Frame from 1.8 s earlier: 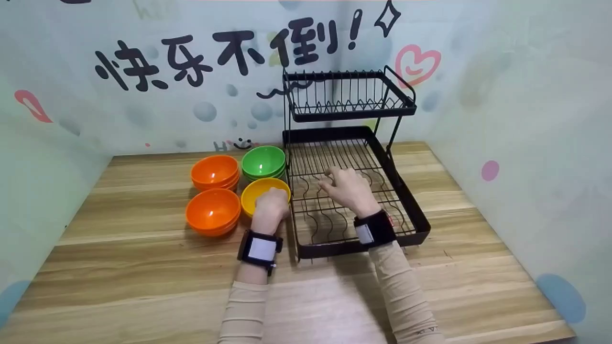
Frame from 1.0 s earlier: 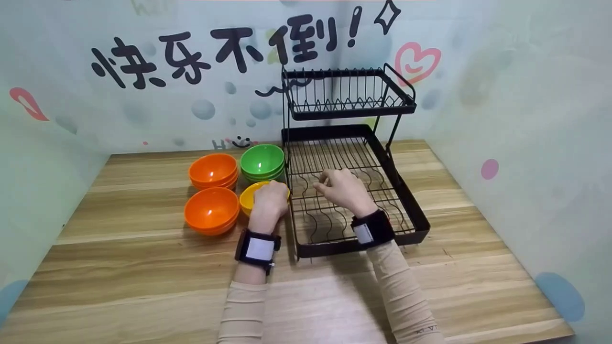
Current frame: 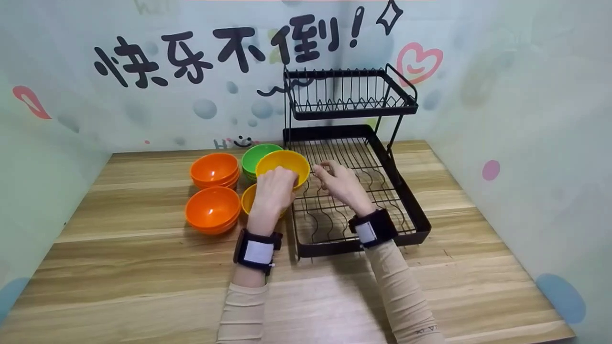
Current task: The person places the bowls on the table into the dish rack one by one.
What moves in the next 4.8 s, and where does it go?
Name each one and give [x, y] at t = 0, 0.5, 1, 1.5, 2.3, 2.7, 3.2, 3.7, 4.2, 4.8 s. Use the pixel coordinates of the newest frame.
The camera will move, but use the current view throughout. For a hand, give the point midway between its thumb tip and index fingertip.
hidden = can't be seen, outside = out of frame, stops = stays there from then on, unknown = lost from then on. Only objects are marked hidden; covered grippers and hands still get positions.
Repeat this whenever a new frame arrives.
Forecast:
yellow plastic bowl: [283, 168] [308, 157] [312, 157] [316, 157] [324, 154] [323, 157] [319, 157] [319, 157] [320, 161] [318, 168]
left hand: [290, 181] [310, 176] [315, 175] [298, 171] [288, 184] stops
right hand: [315, 158] [325, 148] [325, 144] [329, 143] [334, 143] [329, 145] [322, 145] [321, 143] [320, 147] [319, 153]

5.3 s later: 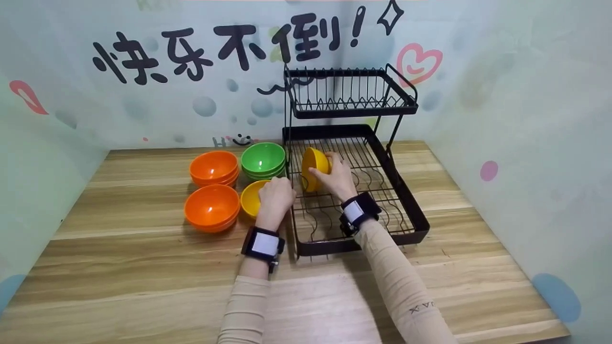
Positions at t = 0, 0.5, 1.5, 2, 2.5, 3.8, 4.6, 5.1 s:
yellow plastic bowl: [260, 199] [260, 199] [260, 199] [263, 196] [264, 196] [303, 152] [319, 146] [337, 142]
left hand: [288, 183] [288, 184] [289, 187] [283, 202] [281, 195] [310, 168] [304, 158] [291, 185]
right hand: [317, 154] [316, 156] [315, 155] [317, 151] [321, 148] [321, 139] [336, 133] [355, 132]

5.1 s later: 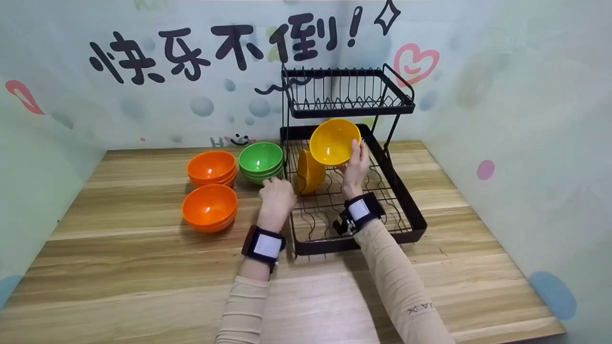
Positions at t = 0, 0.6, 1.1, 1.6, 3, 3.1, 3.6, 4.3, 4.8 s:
yellow plastic bowl: [335, 141] [344, 146] [341, 155] [334, 163] [327, 169] stops
left hand: [288, 184] [287, 188] [289, 189] [288, 189] [289, 189] [288, 190] [287, 189] [287, 189] [279, 166]
right hand: [353, 132] [359, 135] [345, 139] [332, 145] [325, 151] [325, 151] [325, 151] [333, 145] [324, 150]

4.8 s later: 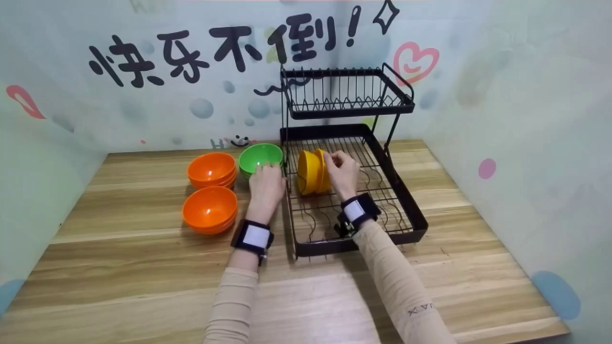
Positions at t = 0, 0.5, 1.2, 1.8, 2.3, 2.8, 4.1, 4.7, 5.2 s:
green plastic bowl: [261, 158] [260, 157] [261, 158] [262, 155] [268, 151] [286, 151] [315, 146] [334, 141] [354, 141]
left hand: [279, 167] [272, 162] [267, 167] [266, 163] [272, 162] [285, 166] [307, 167] [290, 180] [288, 184]
right hand: [324, 150] [322, 150] [322, 150] [322, 150] [319, 147] [317, 143] [335, 132] [354, 130] [369, 132]

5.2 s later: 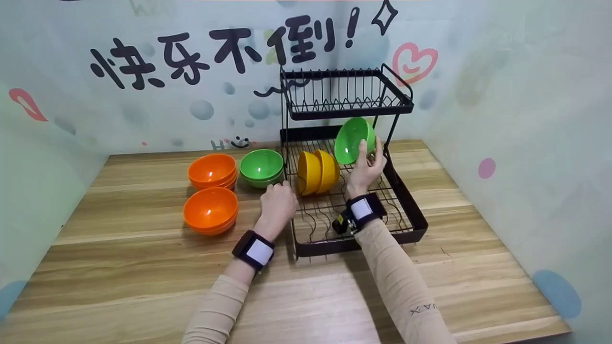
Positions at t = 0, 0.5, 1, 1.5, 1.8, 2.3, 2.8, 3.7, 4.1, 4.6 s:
green plastic bowl: [354, 141] [355, 152] [344, 164] [341, 168] [341, 168] [341, 168] [340, 168] [345, 163] stops
left hand: [288, 184] [287, 185] [287, 185] [287, 185] [287, 185] [287, 185] [286, 179] [268, 172] stops
right hand: [368, 133] [357, 137] [344, 145] [341, 148] [340, 149] [338, 150] [338, 145] [315, 150] stops

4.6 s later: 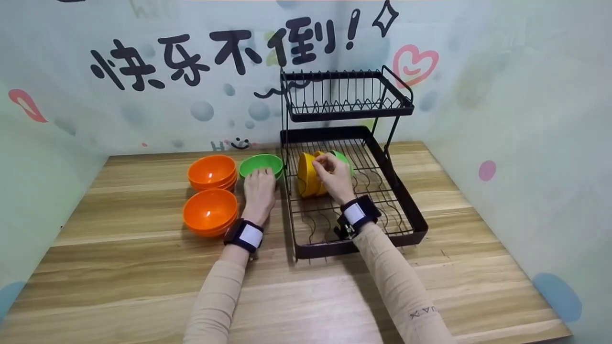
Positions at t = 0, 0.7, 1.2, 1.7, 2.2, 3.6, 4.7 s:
green plastic bowl: [261, 166] [260, 161] [268, 158] [282, 158] [290, 158] [304, 153] [343, 145]
left hand: [266, 171] [266, 169] [271, 171] [280, 175] [289, 175] [290, 186] [287, 192]
right hand: [312, 156] [312, 153] [311, 152] [312, 148] [315, 145] [321, 139] [356, 131]

